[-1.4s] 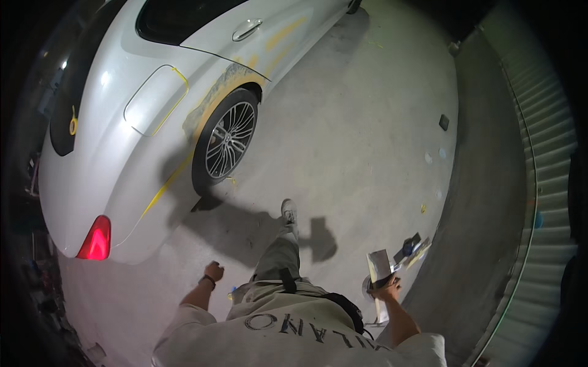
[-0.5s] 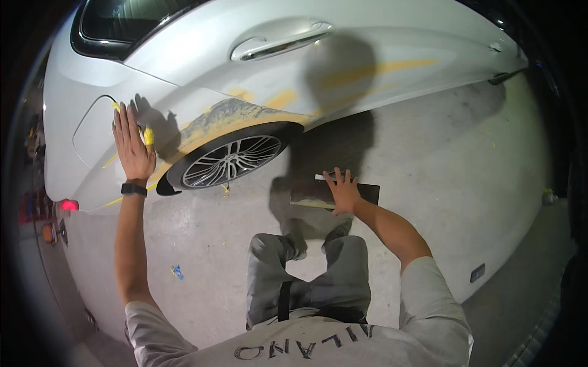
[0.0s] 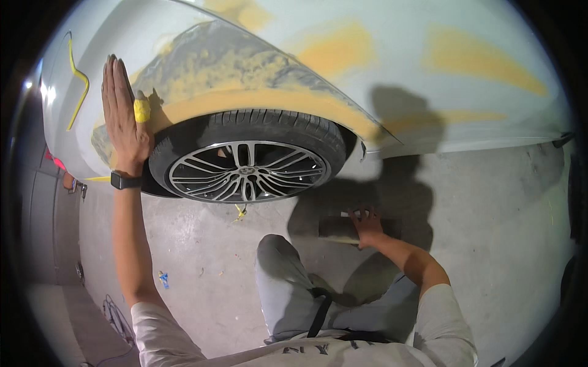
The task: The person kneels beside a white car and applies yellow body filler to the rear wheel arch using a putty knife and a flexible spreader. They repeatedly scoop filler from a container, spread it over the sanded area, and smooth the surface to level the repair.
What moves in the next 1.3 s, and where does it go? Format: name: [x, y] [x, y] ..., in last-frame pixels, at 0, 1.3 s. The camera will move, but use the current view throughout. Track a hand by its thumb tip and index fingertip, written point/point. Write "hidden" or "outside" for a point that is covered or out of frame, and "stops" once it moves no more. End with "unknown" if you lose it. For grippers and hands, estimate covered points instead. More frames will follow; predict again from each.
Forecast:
wide rectangular metal scraper: [356, 229] [312, 241]
left hand: [144, 96]/[120, 59] [182, 123]/[146, 110]

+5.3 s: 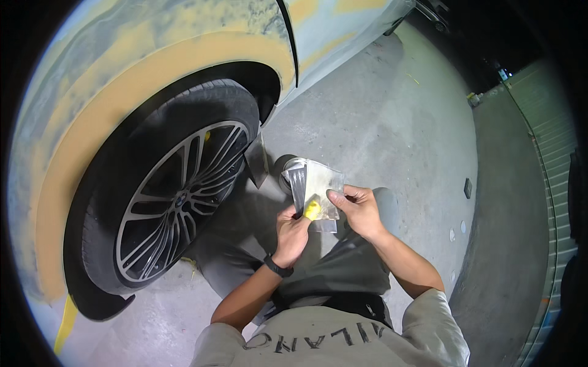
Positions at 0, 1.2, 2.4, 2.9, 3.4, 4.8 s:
pale filler-stained spreader: [323, 188] [290, 88] [292, 96] [289, 93] [290, 98] [254, 67]
dark steel putty blade: [303, 195] [108, 236] hidden [95, 248] [99, 249] [143, 203]
left hand: [313, 206]/[318, 204] [98, 260]/[84, 246] unknown
right hand: [332, 196]/[331, 204] [302, 97]/[295, 88] [305, 96]/[300, 93] [303, 95]/[297, 91] [302, 95]/[298, 93] [279, 71]/[270, 60]

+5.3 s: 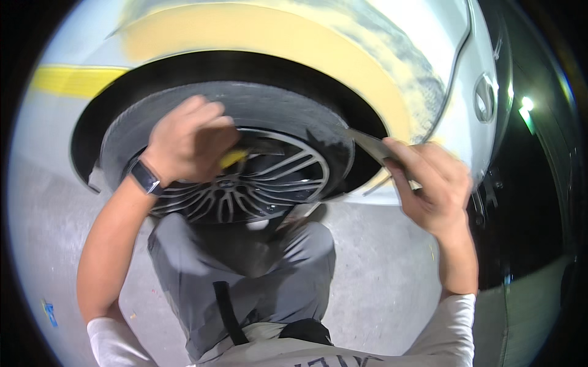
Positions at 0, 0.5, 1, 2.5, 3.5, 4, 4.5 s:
pale filler-stained spreader: [372, 147] [135, 73] [132, 62] [310, 49] [405, 141] [396, 169] [366, 202]
dark steel putty blade: [257, 147] [271, 141] [277, 137] [269, 138] [246, 129] [231, 129] [216, 129]
left hand: [218, 152]/[219, 139] [237, 145]/[242, 127] [244, 140]/[246, 125] [232, 135]/[233, 129] [201, 130]/[209, 112] unknown
right hand: [394, 163]/[393, 143] [209, 22]/[147, 28] [166, 19]/[122, 35] [349, 42]/[327, 33] [425, 149]/[418, 138] [408, 176]/[405, 170] [368, 207]/[366, 205]

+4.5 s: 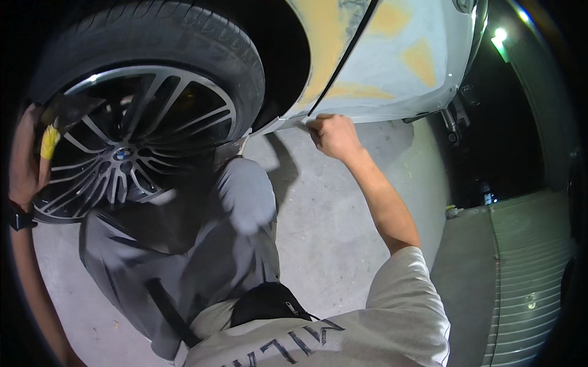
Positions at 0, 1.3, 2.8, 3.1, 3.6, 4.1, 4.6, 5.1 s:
pale filler-stained spreader: [311, 126] [284, 233] [291, 76] [293, 73] [294, 78] [295, 68] [299, 61] [291, 81]
dark steel putty blade: [72, 110] [29, 153] hidden hidden hidden hidden [27, 130] hidden
right hand: [315, 132]/[313, 129] [293, 235]/[292, 228] [303, 69]/[301, 96] [305, 67]/[304, 95] [306, 67]/[302, 94] [306, 60]/[305, 87] [307, 52]/[312, 81] [303, 70]/[300, 94]

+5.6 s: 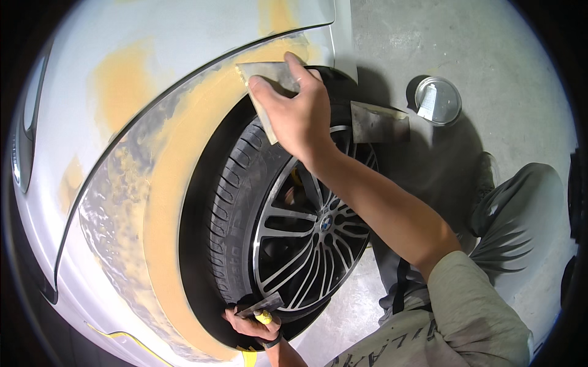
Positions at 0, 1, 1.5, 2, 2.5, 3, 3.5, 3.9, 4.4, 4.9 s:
pale filler-stained spreader: [268, 84] [275, 77] [214, 136] [202, 178] [184, 260] [195, 290] [197, 305] [195, 290] [207, 315] [223, 334]
dark steel putty blade: [261, 306] [264, 303] [273, 298] [284, 325] outside outside outside outside stops
left hand: [260, 314]/[240, 308] [263, 314]/[239, 305] [267, 305]/[253, 304] [287, 324]/[273, 323] outside outside outside stops
right hand: [251, 84]/[292, 60] [257, 73]/[300, 55] [197, 152]/[221, 83] [187, 200]/[198, 134] [184, 270]/[157, 218] [200, 298]/[166, 267] [206, 308]/[168, 289] [199, 288]/[162, 276] [213, 315]/[175, 302] [231, 331]/[193, 324]

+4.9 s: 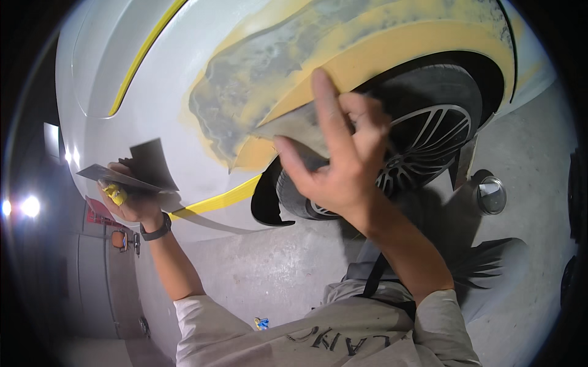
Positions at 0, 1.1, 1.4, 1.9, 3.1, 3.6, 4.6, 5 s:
pale filler-stained spreader: [299, 128] [433, 232] [428, 225] [436, 220] [441, 211] [454, 214] [457, 219] [449, 211]
dark steel putty blade: [118, 180] [387, 228] [408, 229] [413, 226] [431, 222] [453, 201] [458, 206] [448, 196]
left hand: [111, 187]/[120, 173] [355, 224]/[365, 210] [393, 226]/[413, 204] [260, 163]/[307, 128] [456, 46]/[503, 41] [476, 93]/[499, 85] [474, 135]/[488, 128] [481, 66]/[505, 74]
right hand: [287, 140]/[314, 72] [453, 234]/[441, 225] [443, 225]/[437, 223] [444, 216]/[439, 217] [448, 217]/[444, 213] [458, 223]/[454, 218] [460, 230]/[459, 226] [452, 221]/[451, 211]

